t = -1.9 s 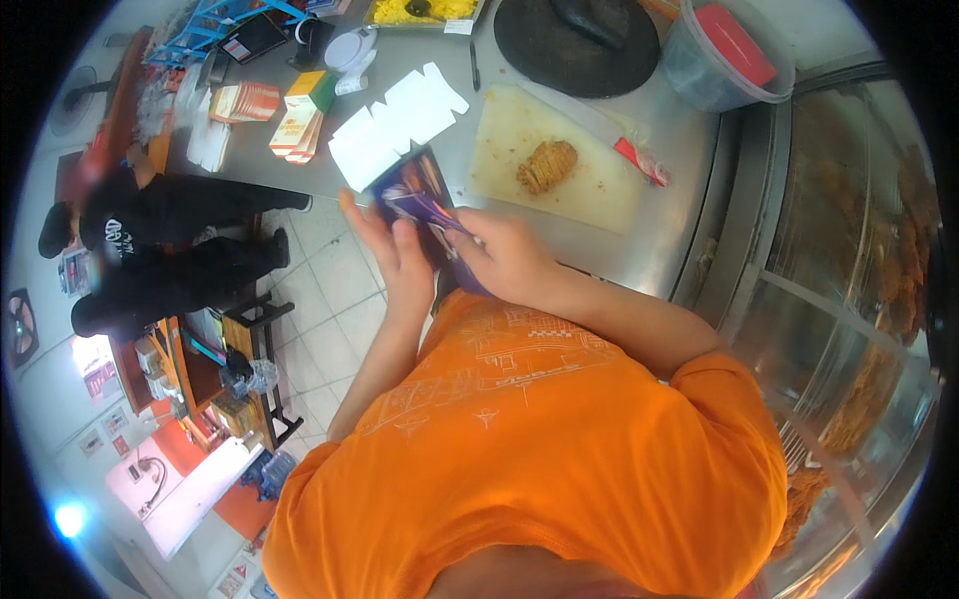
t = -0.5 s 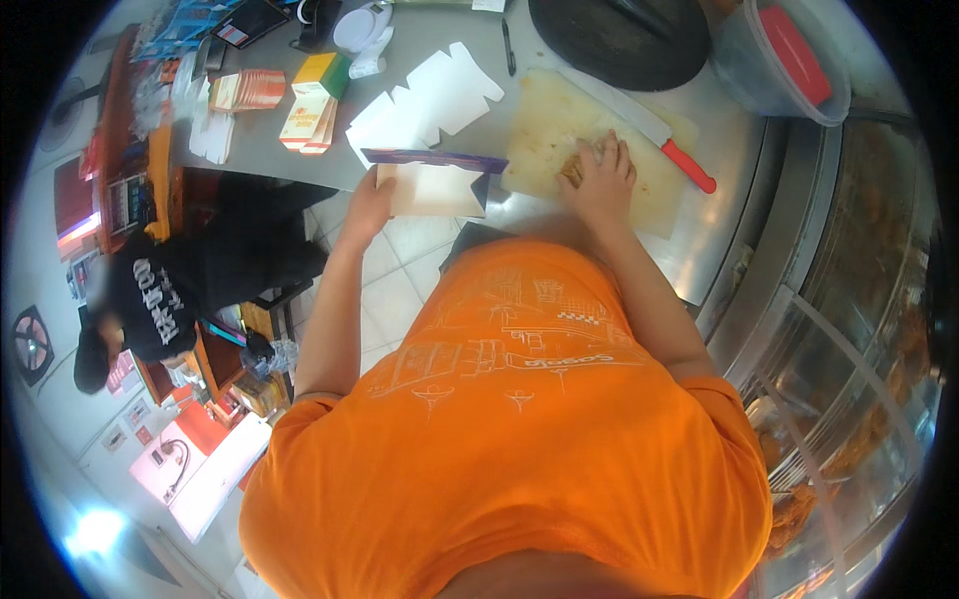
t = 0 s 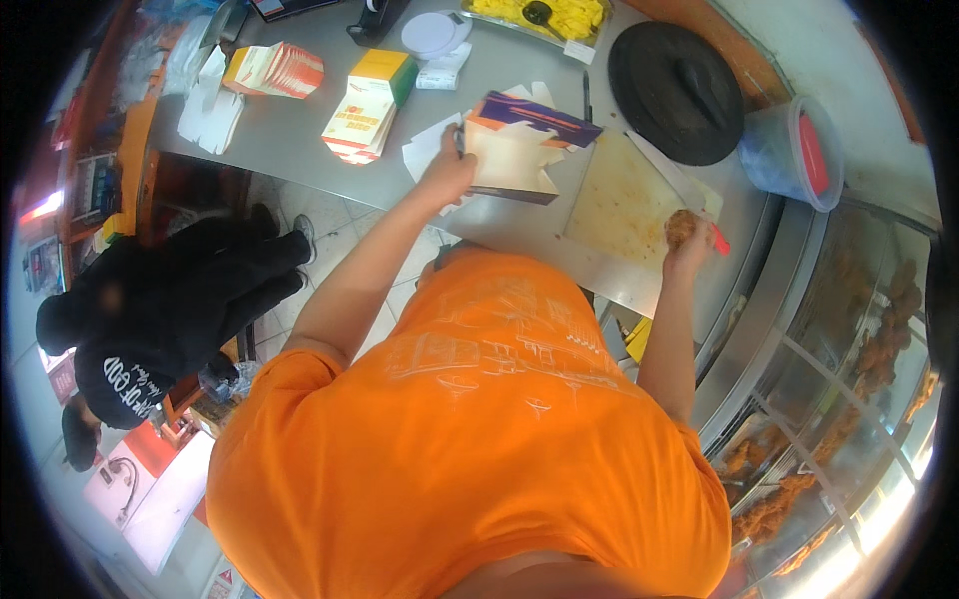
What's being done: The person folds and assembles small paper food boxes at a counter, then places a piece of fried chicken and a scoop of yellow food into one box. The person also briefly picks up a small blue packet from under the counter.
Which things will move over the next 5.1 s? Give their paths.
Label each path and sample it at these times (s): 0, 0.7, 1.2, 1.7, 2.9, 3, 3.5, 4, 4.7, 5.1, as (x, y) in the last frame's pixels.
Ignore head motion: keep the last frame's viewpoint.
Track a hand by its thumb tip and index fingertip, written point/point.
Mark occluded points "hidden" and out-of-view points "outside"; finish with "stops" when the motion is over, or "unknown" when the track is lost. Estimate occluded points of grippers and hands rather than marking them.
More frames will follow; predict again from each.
purple paper food box: (517, 150) (532, 149) (503, 136) (503, 136) (503, 136) (503, 136) (514, 131) (506, 132) (502, 146) (502, 146)
piece of fried chicken: (682, 228) (511, 148) stops
white wrapped rice ball: hidden hidden hidden hidden hidden hidden (523, 281) (463, 136) stops
black serving spoon: (539, 15) (539, 15) (539, 15) (539, 15) (539, 15) (539, 15) (539, 15) (539, 15) (540, 16) outside
left hand: (475, 158)/(452, 129) (479, 126)/(475, 118) (503, 189)/(501, 174) (536, 334)/(545, 325) (383, 394)/(380, 386) (383, 365)/(382, 356) (473, 138)/(463, 109) (471, 155)/(460, 128) (442, 84)/(446, 77) (476, 31)/(471, 27)
right hand: (690, 211)/(696, 208) (596, 194)/(608, 180) (562, 243)/(606, 209) (615, 493)/(623, 456) (699, 560)/(705, 558) (671, 573)/(678, 566) (520, 291)/(536, 267) (491, 164)/(505, 139) (561, 38)/(567, 34) (527, 9)/(528, 5)

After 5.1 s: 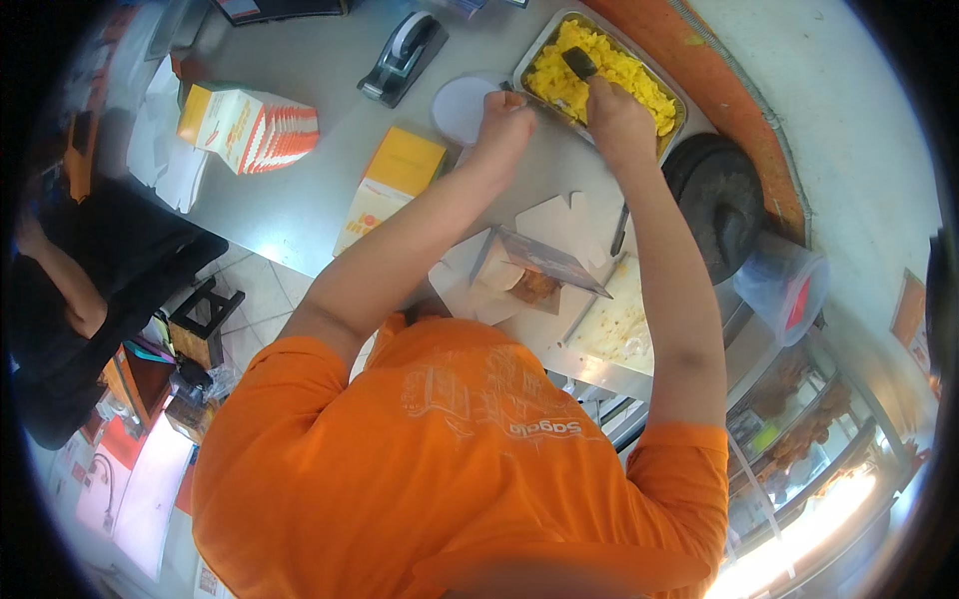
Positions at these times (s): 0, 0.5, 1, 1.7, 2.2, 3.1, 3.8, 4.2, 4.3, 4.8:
purple paper food box: (532, 273) (532, 273) (532, 273) (540, 271) (535, 254) (524, 252) stops
black serving spoon: (578, 63) (540, 80) (605, 82) (578, 316) (581, 275) (592, 116) stops
small dark sauce packet: hidden hidden hidden hidden hidden hidden hidden (824, 236) (839, 246) (568, 298)
left hand: (530, 116)/(521, 100) (524, 101)/(517, 94) (528, 113)/(519, 96) (489, 301)/(513, 282) (491, 288)/(515, 263) (377, 399)/(375, 391) (427, 360)/(416, 348) (414, 360)/(403, 350) (410, 358)/(401, 348) (165, 493)/(158, 481)
right hand: (596, 98)/(598, 90) (562, 109)/(558, 100) (631, 107)/(625, 112) (606, 335)/(600, 321) (582, 291)/(584, 281) (819, 267)/(822, 261) (786, 206)/(781, 204) (821, 225)/(812, 217) (832, 243)/(826, 233) (573, 284)/(563, 274)

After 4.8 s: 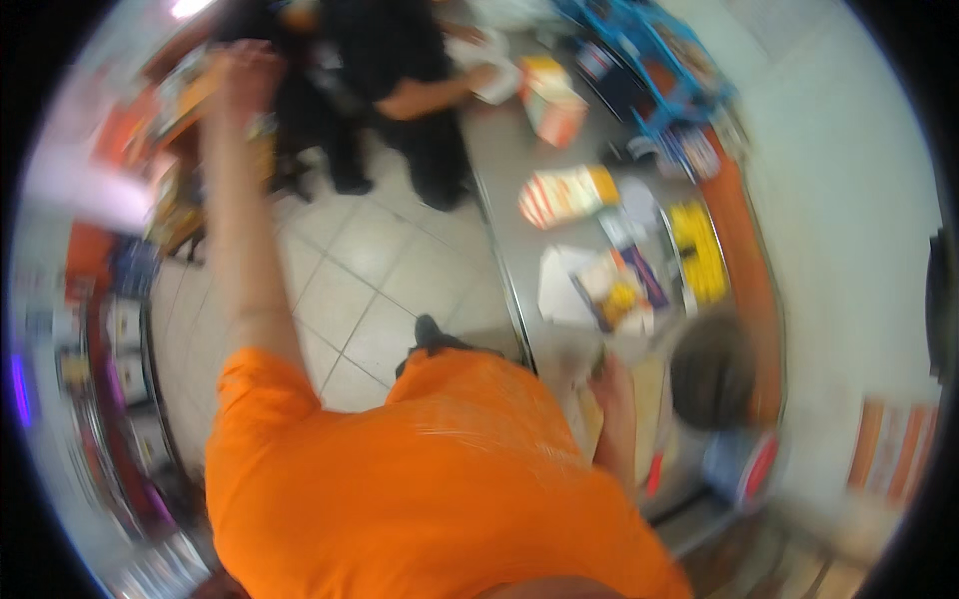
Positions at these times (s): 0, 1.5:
left hand: (257, 67)/(268, 61) (363, 339)/(357, 339)
right hand: (612, 350)/(606, 344) (693, 65)/(702, 60)

